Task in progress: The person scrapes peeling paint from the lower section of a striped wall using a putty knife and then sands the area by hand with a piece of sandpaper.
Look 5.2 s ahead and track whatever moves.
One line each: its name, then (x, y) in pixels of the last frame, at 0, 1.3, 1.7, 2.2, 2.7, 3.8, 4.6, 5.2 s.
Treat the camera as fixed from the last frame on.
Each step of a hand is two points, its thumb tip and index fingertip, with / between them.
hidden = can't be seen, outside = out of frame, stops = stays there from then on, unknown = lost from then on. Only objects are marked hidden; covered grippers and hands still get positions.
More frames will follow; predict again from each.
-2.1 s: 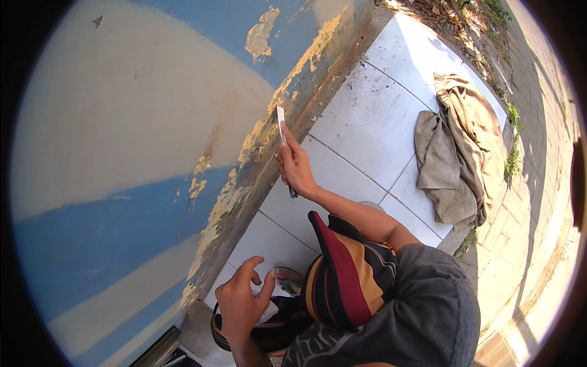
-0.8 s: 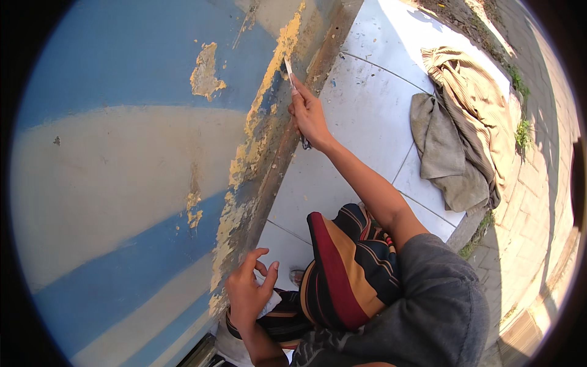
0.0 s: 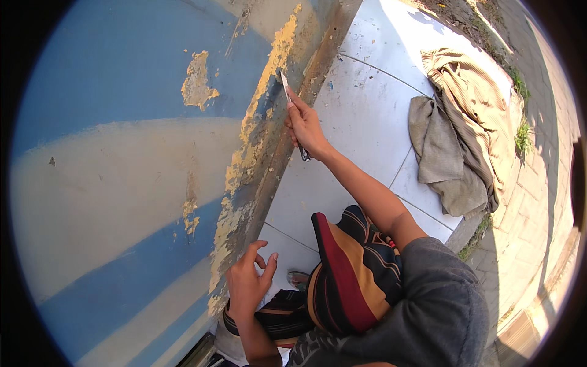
metal putty knife with black handle: (292, 108) (331, 71) (325, 40) (319, 44) (309, 57) (299, 63) (287, 103) (293, 94)
left hand: (273, 257)/(265, 246) (271, 270)/(260, 260) (271, 272)/(261, 260) (271, 272)/(261, 260) (269, 272)/(259, 261) (270, 272)/(260, 260) (275, 265)/(264, 254) (275, 257)/(265, 246)
right hand: (289, 103)/(286, 86) (336, 74)/(320, 63) (322, 40)/(316, 39) (315, 48)/(312, 45) (304, 59)/(305, 57) (295, 65)/(295, 62) (281, 92)/(283, 76) (289, 80)/(288, 72)

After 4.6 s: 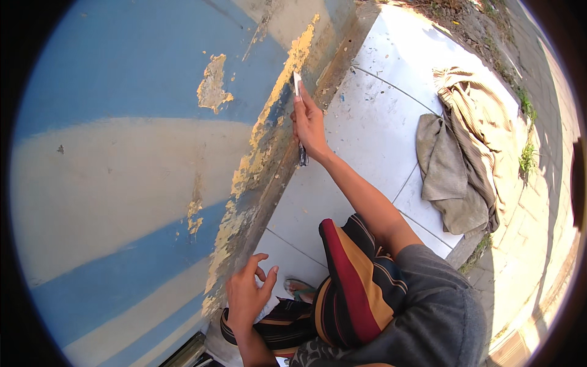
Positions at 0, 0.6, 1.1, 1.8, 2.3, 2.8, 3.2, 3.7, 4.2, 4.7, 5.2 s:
metal putty knife with black handle: (299, 108) (306, 99) (310, 92) (316, 80) (306, 84) (330, 50) (315, 62) (343, 31) (317, 85) (319, 86) (320, 67)
piece of sandpaper: (269, 306) (268, 297) (269, 295) (266, 296) (266, 296) (271, 291) (268, 293) (271, 288) (267, 292) stops
left hand: (275, 268)/(265, 257) (275, 260)/(267, 249) (279, 258)/(271, 246) (276, 259)/(268, 247) (276, 258)/(267, 247) (279, 255)/(271, 244) (277, 256)/(269, 243) (282, 254)/(273, 242) (277, 256)/(268, 244) (273, 259)/(264, 249) (276, 256)/(268, 245)
right hand: (294, 97)/(297, 81) (302, 85)/(301, 77) (310, 72)/(309, 66) (314, 58)/(308, 60) (305, 60)/(306, 49) (322, 33)/(320, 26) (314, 35)/(311, 32) (333, 11)/(329, 12) (308, 69)/(307, 52) (309, 85)/(308, 64) (307, 69)/(304, 45)

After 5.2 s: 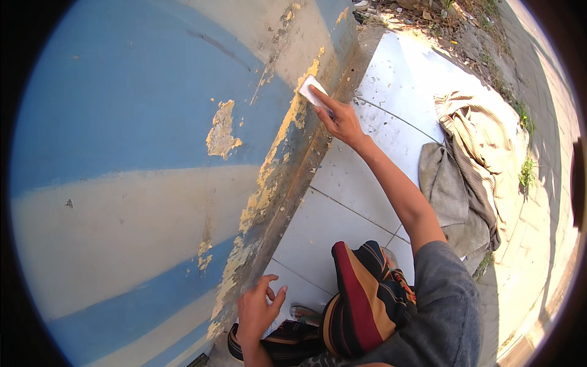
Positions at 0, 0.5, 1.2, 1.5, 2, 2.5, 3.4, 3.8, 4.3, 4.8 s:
metal putty knife with black handle: (324, 104) (319, 111) (321, 110) (322, 118) (305, 104) (315, 118) (314, 114) (315, 113) (273, 205) (220, 288)
piece of sandpaper: (274, 323) (280, 315) (276, 315) (280, 313) (279, 312) (278, 317) (280, 315) (280, 311) (277, 303) (273, 309)
left hand: (284, 289)/(275, 278) (288, 288)/(280, 278) (285, 284)/(276, 274) (288, 285)/(280, 275) (287, 284)/(279, 274) (286, 283)/(276, 274) (288, 283)/(279, 274) (291, 280)/(281, 271) (291, 260)/(280, 244) (234, 275)/(239, 269)
right hand: (311, 106)/(308, 81) (313, 116)/(309, 94) (309, 117)/(303, 94) (312, 124)/(306, 103) (297, 117)/(293, 92) (305, 120)/(301, 97) (307, 121)/(302, 99) (304, 120)/(301, 95) (271, 205)/(269, 167) (280, 305)/(260, 267)

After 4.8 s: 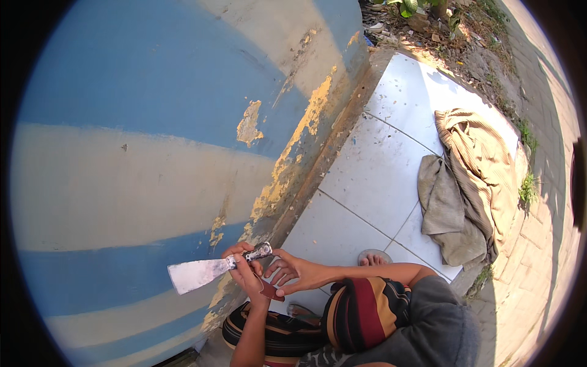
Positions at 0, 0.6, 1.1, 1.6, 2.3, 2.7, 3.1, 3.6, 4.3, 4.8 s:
metal putty knife with black handle: (225, 264) (228, 274) (225, 269) (206, 290) (207, 284) (216, 283) (222, 278) (234, 276) (231, 282) (242, 274)
piece of sandpaper: (271, 291) (275, 258) (269, 254) (315, 101) (318, 99) (305, 114) (293, 134) (336, 72) (299, 142) (336, 74)
left hand: (240, 253)/(245, 250) (238, 256)/(240, 248) (229, 255)/(235, 248) (210, 277)/(214, 272) (210, 274)/(217, 270) (226, 275)/(231, 271) (236, 269)/(239, 268) (246, 268)/(250, 267) (245, 273)/(248, 272) (258, 269)/(260, 269)
right hand: (277, 289)/(264, 254) (274, 259)/(270, 243) (279, 270)/(262, 248) (307, 115)/(313, 94) (305, 121)/(317, 102) (302, 121)/(317, 104) (298, 127)/(307, 104) (320, 89)/(334, 73) (296, 140)/(307, 120) (317, 99)/(325, 80)

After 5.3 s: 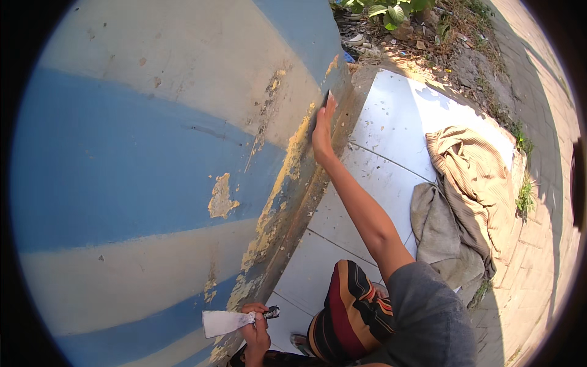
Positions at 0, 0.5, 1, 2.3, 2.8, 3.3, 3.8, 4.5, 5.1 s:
metal putty knife with black handle: (245, 318) (244, 363) (250, 311) (261, 311) (277, 294) (279, 293) (282, 293) (281, 300) (274, 293)
piece of sandpaper: (328, 101) (320, 82) (372, 102) (352, 82) (345, 84) (322, 85) (250, 149) (326, 48) (239, 158)
left hand: (258, 312)/(260, 311) (253, 352)/(255, 350) (266, 307)/(268, 303) (277, 305)/(280, 310) (289, 293)/(290, 296) (295, 292)/(293, 293) (295, 293)/(294, 296) (295, 297)/(296, 301) (290, 288)/(291, 293)
right hand: (325, 101)/(333, 86) (324, 85)/(330, 69) (346, 75)/(340, 73) (346, 82)/(348, 77) (343, 86)/(347, 77) (317, 102)/(325, 84) (249, 149)/(242, 120) (278, 107)/(275, 78) (241, 173)/(220, 157)

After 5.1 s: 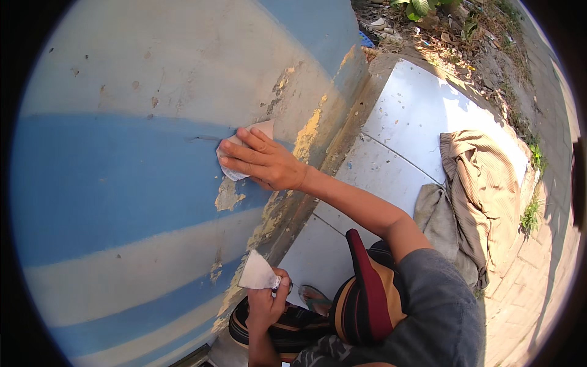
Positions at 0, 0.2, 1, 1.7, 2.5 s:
metal putty knife with black handle: (271, 279) (266, 279) (252, 291) (232, 289) (217, 320)
piece of sandpaper: (243, 151) (298, 127) (295, 132) (252, 153) (245, 205)
left hand: (286, 276)/(286, 280) (281, 277)/(282, 280) (270, 283)/(275, 284) (253, 281)/(257, 279) (234, 312)/(238, 311)
right hand: (245, 164)/(224, 152) (284, 141)/(280, 120) (287, 143)/(282, 121) (267, 149)/(254, 131) (247, 214)/(227, 211)

